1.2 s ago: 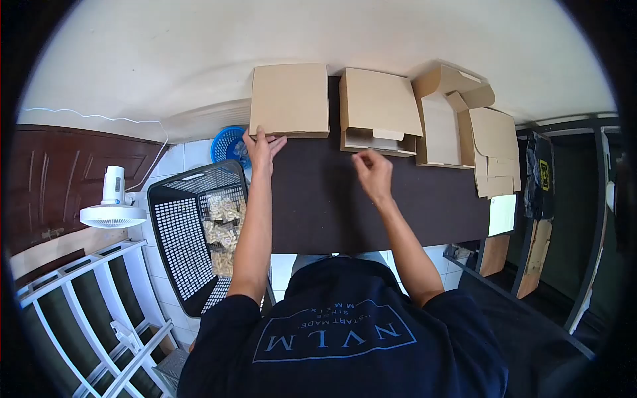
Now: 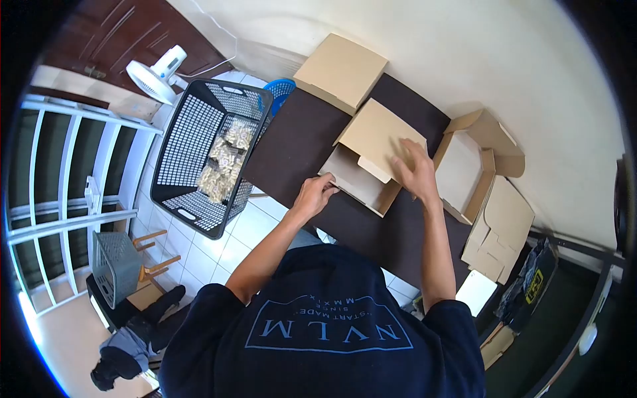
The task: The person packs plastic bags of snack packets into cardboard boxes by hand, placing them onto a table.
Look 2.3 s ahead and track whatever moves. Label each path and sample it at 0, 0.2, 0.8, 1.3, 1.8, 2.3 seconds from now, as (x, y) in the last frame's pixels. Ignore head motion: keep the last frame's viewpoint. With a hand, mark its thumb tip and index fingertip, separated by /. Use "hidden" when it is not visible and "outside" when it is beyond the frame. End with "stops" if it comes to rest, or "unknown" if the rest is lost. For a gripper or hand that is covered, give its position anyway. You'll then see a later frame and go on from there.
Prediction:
brown cardboard box with hinged lid: (373, 157) (370, 163) (304, 137) (288, 133) stops
left hand: (336, 187)/(333, 180) (331, 197)/(328, 190) (258, 194)/(254, 182) (246, 196)/(238, 176) (160, 223)/(170, 223) (153, 240)/(159, 243)
right hand: (392, 164)/(405, 137) (403, 179)/(398, 158) (357, 80)/(361, 75) (297, 96)/(298, 83) (197, 177)/(204, 183) (223, 174)/(229, 178)

